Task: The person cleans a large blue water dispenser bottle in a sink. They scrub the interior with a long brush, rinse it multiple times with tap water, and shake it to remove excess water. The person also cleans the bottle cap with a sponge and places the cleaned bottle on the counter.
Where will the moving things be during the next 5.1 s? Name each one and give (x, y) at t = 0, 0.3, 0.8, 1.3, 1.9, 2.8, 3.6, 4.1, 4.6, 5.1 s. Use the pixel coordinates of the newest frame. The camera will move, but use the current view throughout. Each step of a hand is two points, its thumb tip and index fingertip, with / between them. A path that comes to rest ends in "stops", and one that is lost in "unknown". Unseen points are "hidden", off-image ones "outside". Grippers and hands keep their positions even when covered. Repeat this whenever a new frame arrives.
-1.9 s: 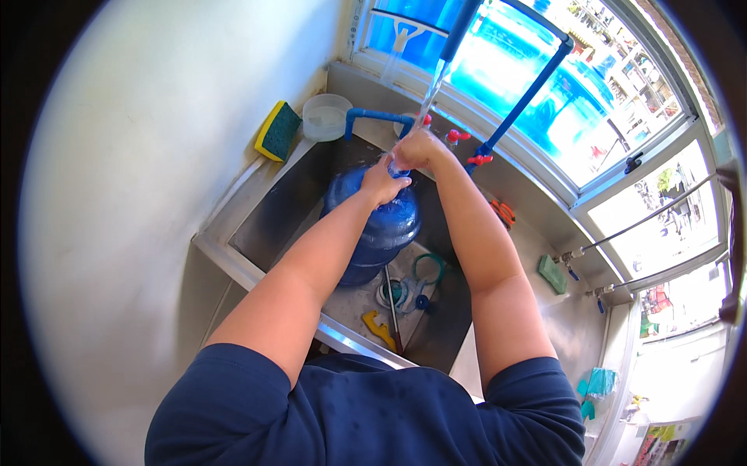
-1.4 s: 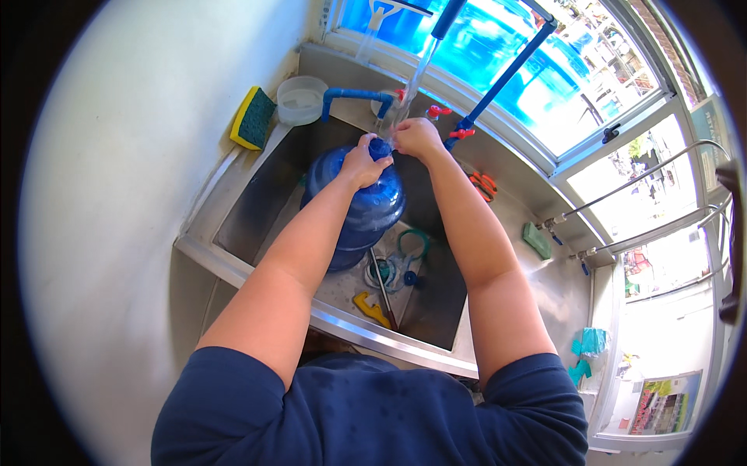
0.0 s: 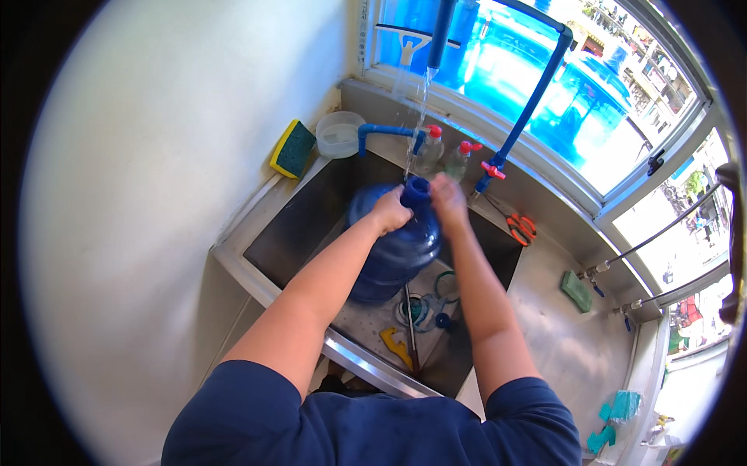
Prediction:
large blue water bottle: (392, 241) (399, 270) (344, 178) (349, 225) (379, 234) (382, 214) (445, 226) (413, 239) (374, 229) (365, 222)
left hand: (412, 213)/(411, 196) (340, 222)/(340, 223) (222, 156)/(250, 154) (258, 184)/(274, 190) (290, 189)/(300, 191) (296, 157)/(309, 161) (414, 149)/(379, 108) (361, 150)/(371, 146) (295, 164)/(318, 163) (284, 167)/(304, 174)
right hand: (449, 177)/(441, 182) (424, 215)/(440, 205) (475, 269)/(470, 262) (437, 273)/(422, 273) (440, 271)/(427, 272) (432, 273)/(420, 274) (420, 270)/(407, 272) stops

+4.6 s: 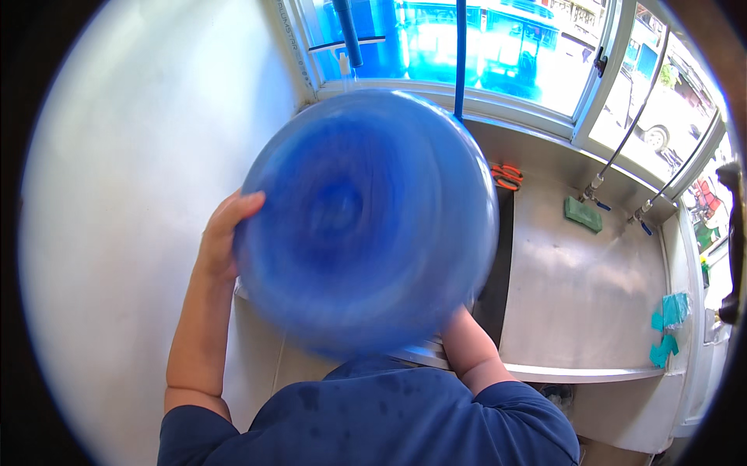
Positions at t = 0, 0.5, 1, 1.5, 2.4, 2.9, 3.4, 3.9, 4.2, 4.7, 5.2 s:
large blue water bottle: (366, 221) (358, 219) (390, 226) (390, 229) (390, 225) (393, 224) (390, 224) (387, 224) (396, 231) (384, 200) (362, 234)
left hand: (271, 181)/(294, 178) (269, 191)/(289, 194) (295, 196)/(288, 176) (394, 198)/(377, 171) (404, 171)/(385, 155) (414, 172)/(392, 162) (408, 174)/(388, 163) (401, 180)/(378, 166) (394, 196)/(384, 178) (259, 202)/(290, 203) (256, 224)/(273, 229)
right hand: (428, 254)/(417, 259) (426, 254)/(416, 259) (506, 178)/(506, 179) (448, 133)/(452, 150) (412, 155)/(417, 158) (408, 155)/(410, 150) (467, 119)/(460, 144) (479, 129)/(454, 136) (399, 173)/(409, 168) (474, 176)/(495, 118) (456, 251)/(446, 254)

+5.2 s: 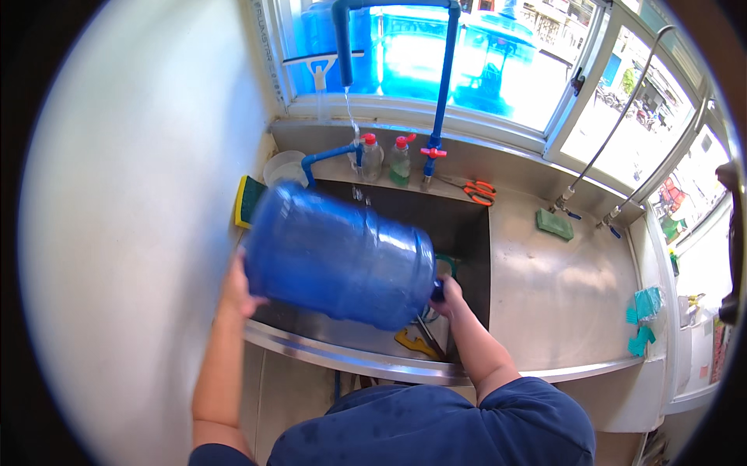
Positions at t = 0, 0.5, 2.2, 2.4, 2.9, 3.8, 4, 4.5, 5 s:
large blue water bottle: (340, 256) (338, 231) (469, 191) (407, 173) (422, 161) (454, 206) (450, 177) (439, 192) (435, 254)
left hand: (230, 251)/(247, 254) (239, 230)/(253, 229) (396, 331)/(374, 258) (415, 286)/(386, 234) (423, 249)/(399, 226) (349, 196)/(373, 173) (336, 190)/(366, 163) (347, 230)/(369, 208) (336, 272)/(360, 250)
right hand: (432, 267)/(422, 270) (421, 271)/(409, 277) (426, 266)/(409, 275) (425, 256)/(409, 269) (529, 201)/(490, 213) (563, 164)/(514, 163) (571, 151)/(520, 146) (577, 197)/(524, 178) (529, 225)/(491, 226)

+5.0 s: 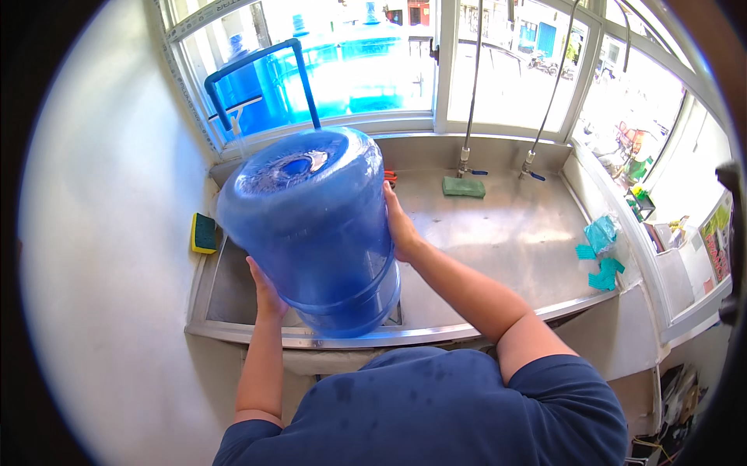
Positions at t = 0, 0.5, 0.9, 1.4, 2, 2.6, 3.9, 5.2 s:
large blue water bottle: (317, 231) (278, 199) (296, 191) (278, 156) (314, 212) (311, 236) (265, 214) (560, 184)
left hand: (246, 259)/(268, 243) (232, 263)/(253, 244) (243, 250)/(267, 231) (233, 236)/(254, 220) (244, 248)/(264, 231) (242, 252)/(261, 241) (231, 262)/(253, 245) (550, 248)/(520, 174)
right hand: (387, 185)/(369, 200) (380, 179)/(358, 179) (391, 177)/(374, 166) (394, 155)/(358, 151) (391, 188)/(376, 178) (353, 174)/(352, 188) (381, 203)/(371, 178) (609, 174)/(582, 171)

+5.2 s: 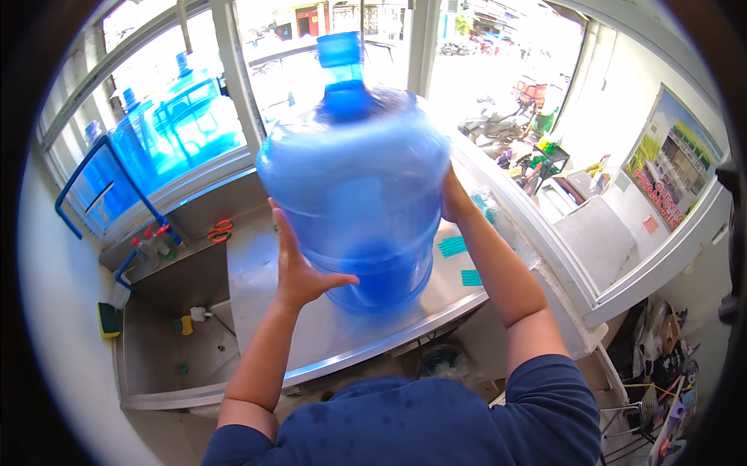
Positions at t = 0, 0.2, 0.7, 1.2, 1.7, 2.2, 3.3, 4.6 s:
large blue water bottle: (357, 192) (394, 185) (397, 170) (411, 170) (406, 167) (404, 165) (402, 168) (391, 192)
left hand: (352, 278)/(273, 210) (392, 268)/(337, 210) (360, 179)/(357, 167) (400, 174)/(399, 162) (398, 175)/(399, 163) (396, 177)/(397, 164) (367, 194)/(372, 179) (172, 412)/(151, 395)
right hand: (442, 150)/(413, 156) (476, 143)/(456, 145) (381, 89)/(400, 80) (404, 103)/(408, 91) (393, 96)/(403, 89) (392, 93)/(402, 89) (393, 95)/(402, 90) (230, 329)/(229, 311)

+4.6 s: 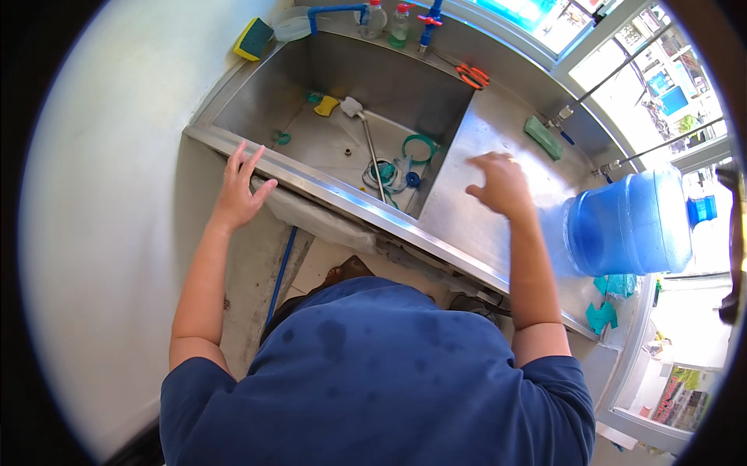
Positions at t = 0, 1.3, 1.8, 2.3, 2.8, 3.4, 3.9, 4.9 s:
blue bottle cap: (412, 179) (288, 115) (242, 121) (235, 127) (232, 106) hidden hidden (315, 78)
large yellow and green sponge: (253, 38) (253, 38) (253, 38) (284, 9) (277, 15) (285, 91) (290, 96) (335, 71)
left hand: (273, 181)/(263, 146) (269, 114)/(264, 108) (256, 121)/(251, 108) (255, 133)/(248, 117) (237, 96)/(247, 100) (307, 80)/(322, 84) (326, 84)/(338, 95) (314, 63)/(333, 66)
right hand: (463, 174)/(467, 155) (295, 116)/(298, 112) (249, 56)/(271, 48) (286, 16)/(294, 10) (287, 12)/(288, 11) (304, 101)/(300, 85) (318, 105)/(311, 89) (331, 89)/(343, 80)

